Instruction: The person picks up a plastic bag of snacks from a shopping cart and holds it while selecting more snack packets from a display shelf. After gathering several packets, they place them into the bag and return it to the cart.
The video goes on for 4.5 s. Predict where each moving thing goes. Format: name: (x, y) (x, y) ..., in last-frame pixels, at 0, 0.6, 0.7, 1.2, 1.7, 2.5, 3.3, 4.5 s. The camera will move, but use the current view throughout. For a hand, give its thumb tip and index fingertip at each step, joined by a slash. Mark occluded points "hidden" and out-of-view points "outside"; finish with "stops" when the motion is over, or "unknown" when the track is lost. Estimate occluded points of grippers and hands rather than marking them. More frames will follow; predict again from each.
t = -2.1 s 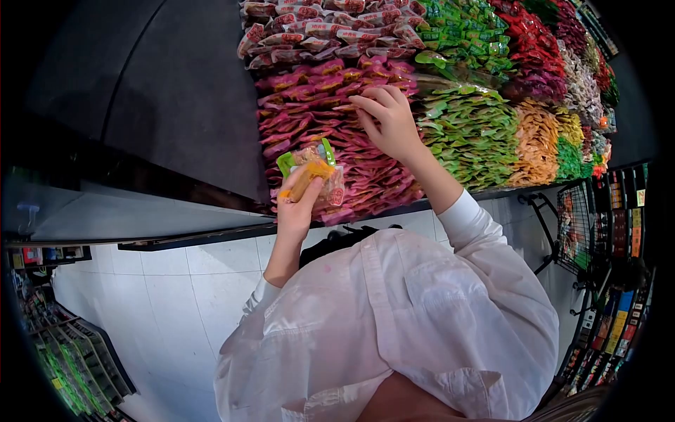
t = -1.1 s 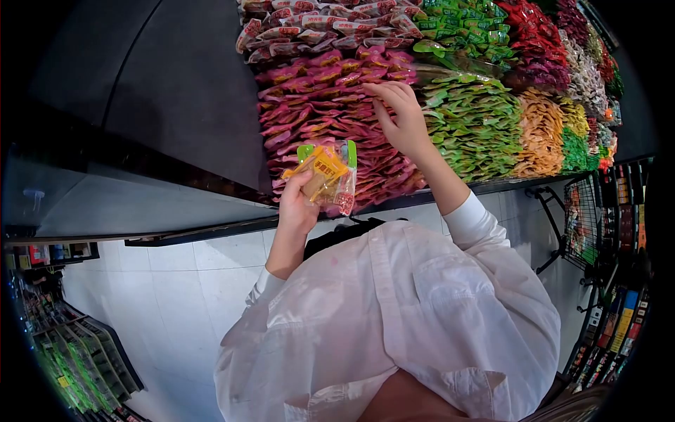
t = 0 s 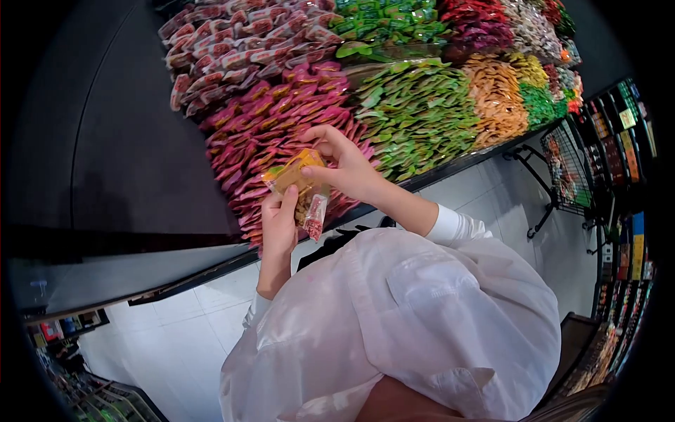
yellow-orange snack packet: (293, 174) (422, 120) (448, 111) (535, 73) (513, 79) (509, 60) (526, 77) (503, 105)
clear snack packet with red and white ends: (311, 215) (431, 160) (453, 147) (504, 127) (506, 131) (506, 124) (504, 133) (502, 133)
clear snack packet with green ends: hidden hidden hidden (498, 112) (502, 119) (503, 112) (503, 122) (504, 128)
left hand: (290, 186)/(303, 178) (416, 127)/(419, 121) (443, 118)/(443, 114) (504, 118)/(479, 89) (506, 124)/(496, 107) (506, 117)/(498, 101) (506, 127)/(499, 115) (509, 135)/(500, 123)
right hand: (304, 173)/(303, 141) (437, 127)/(433, 119) (463, 122)/(456, 107) (543, 76)/(538, 70) (518, 83)/(516, 74) (518, 65)/(516, 58) (531, 79)/(530, 71) (508, 111)/(502, 102)

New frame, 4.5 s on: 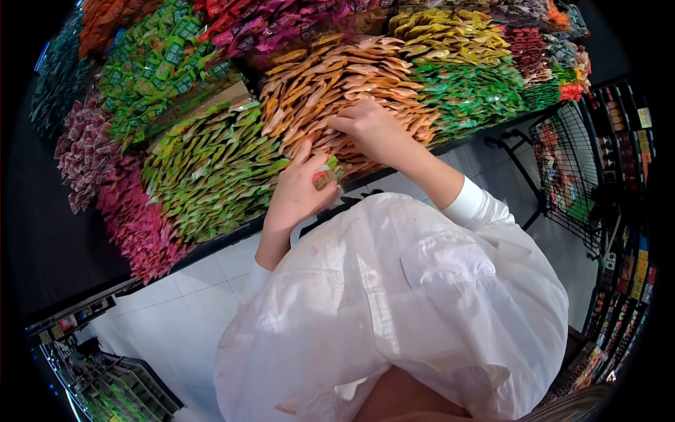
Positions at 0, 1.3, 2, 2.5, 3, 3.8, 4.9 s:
clear snack packet with red and white ends: (322, 180) (298, 121) (343, 120) (449, 39) (439, 52) (499, 8) outside
clear snack packet with green ends: (330, 169) (262, 115) (305, 135) (405, 52) (401, 54) (485, 10) outside
left hand: (336, 182)/(327, 160) (272, 129)/(255, 110) (329, 129)/(329, 120) (439, 41)/(437, 47) (424, 48)/(433, 55) (505, 19)/(495, 9) outside
right hand: (353, 132)/(334, 122) (299, 135)/(298, 106) (350, 138)/(326, 99) (445, 47)/(416, 22) (443, 49)/(416, 28) (511, 7)/outside outside

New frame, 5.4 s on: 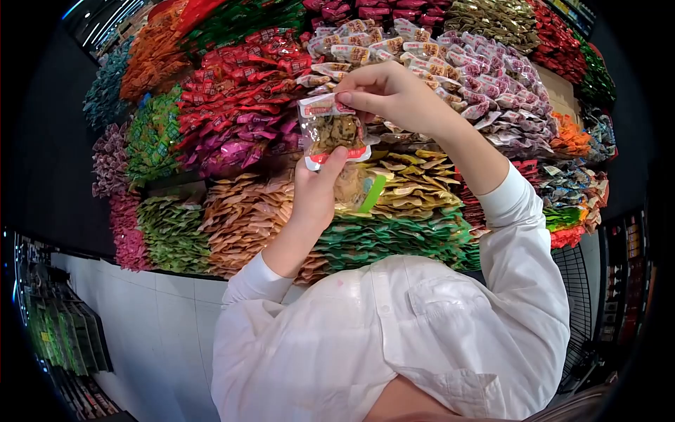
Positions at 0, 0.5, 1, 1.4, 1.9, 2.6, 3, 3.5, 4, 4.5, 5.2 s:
clear snack packet with red and white ends: (333, 131) (243, 227) (118, 231) (91, 174) (92, 143) (94, 148) hidden hidden hidden hidden hidden
clear snack packet with green ends: (356, 190) (257, 274) (128, 260) (112, 207) (105, 182) (99, 186) (103, 204) (132, 220) (158, 226) (135, 130) (158, 130)
left hand: (341, 149)/(343, 137) (250, 247)/(257, 231) (122, 242)/(124, 232) (111, 200)/(109, 190) (104, 172)/(100, 161) (96, 176)/(95, 167) (92, 202)/(98, 197) (139, 229)/(122, 214) (159, 227)/(161, 221) (147, 161)/(144, 145) (151, 172)/(144, 150)
right hand: (341, 96)/(340, 105) (242, 243)/(252, 234) (116, 238)/(123, 238) (92, 171)/(92, 165) (91, 141)/(92, 133) (92, 150)/(94, 143) (98, 214)/(107, 208) (127, 212)/(132, 221) (150, 228)/(145, 215) (133, 130)/(132, 117) (162, 140)/(162, 135)

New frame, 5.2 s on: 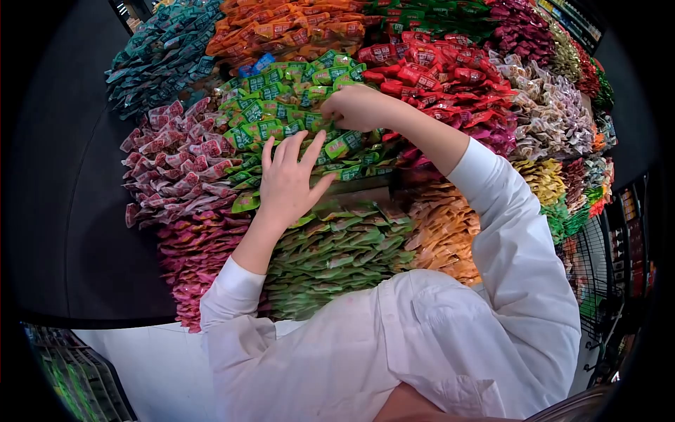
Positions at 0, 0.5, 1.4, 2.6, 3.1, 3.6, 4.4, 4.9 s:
clear plastic bag: hidden hidden hidden (594, 265) (594, 265) (592, 262) (590, 261) (603, 249)
bunch of assorted snack packets: hidden hidden hidden hidden hidden (591, 263) (584, 255) (599, 244)
left hand: (331, 172)/(322, 133) (349, 179)/(328, 129) (331, 130)/(320, 122) (574, 242)/(577, 222) (591, 251)/(593, 243) (597, 250)/(591, 246) (599, 261)/(597, 263) (612, 259)/(610, 260)
right hand: (339, 124)/(329, 117) (431, 136)/(415, 113) (445, 230)/(435, 222) (588, 235)/(581, 238) (605, 241)/(600, 245) (584, 261)/(583, 259) (580, 265)/(579, 263) (595, 248)/(595, 242)

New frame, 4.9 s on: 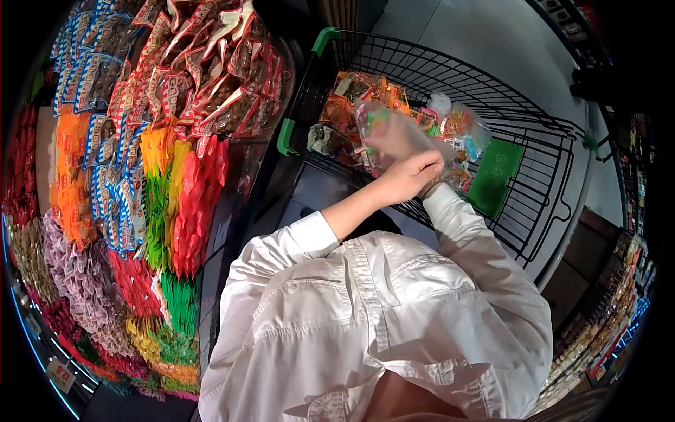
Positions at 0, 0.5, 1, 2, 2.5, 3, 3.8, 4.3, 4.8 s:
clear plastic bag: (395, 137) (395, 139) (404, 125) (402, 136) (393, 131) (405, 154) (414, 127) stops
bunch of assorted snack packets: (377, 127) (383, 125) (401, 115) (425, 138) (440, 146) (412, 150) (358, 132) (346, 126) (305, 149)
left hand: (440, 167)/(435, 173) (440, 171)/(434, 177) (435, 165)/(432, 168) (359, 126)/(359, 121) (359, 138)/(357, 133) (397, 127)/(385, 102) (344, 111)/(348, 98) (354, 115)/(343, 93) (300, 138)/(302, 123)
right hand: (375, 138)/(379, 111) (377, 143)/(383, 132) (398, 128)/(397, 127) (424, 138)/(424, 119) (444, 140)/(446, 126) (421, 140)/(413, 115) (360, 85)/(349, 87) (357, 77)/(339, 77) (348, 131)/(353, 114)

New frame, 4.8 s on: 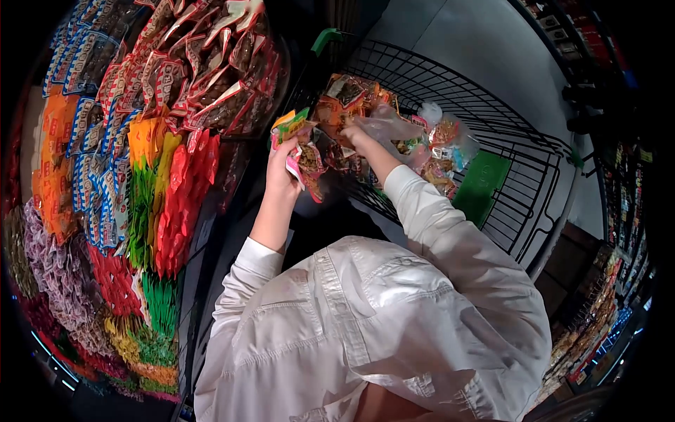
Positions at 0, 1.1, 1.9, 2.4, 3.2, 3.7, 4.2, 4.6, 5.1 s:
bunch of assorted snack packets: (301, 151) (296, 172) (157, 389) (157, 413) (155, 406) (150, 401) (144, 397) (144, 400) (148, 406)
clear snack packet with green ends: hidden (338, 123) (137, 371) (143, 410) (129, 397) (108, 381) (111, 377) hidden hidden
left hand: (294, 139)/(297, 123) (287, 158)/(297, 140) (151, 389)/(139, 379) (153, 414)/(144, 408) (152, 409)/(146, 401) (146, 403)/(141, 396) (140, 399)/(136, 392) (141, 402)/(137, 396) (145, 402)/(140, 398)
right hand: (339, 134)/(344, 118) (351, 116)/(358, 111) (144, 371)/(132, 372) (147, 412)/(139, 407) (128, 400)/(125, 395) (109, 382)/(104, 381) (113, 378)/(111, 376) (111, 380)/(110, 381) (141, 408)/(138, 409)

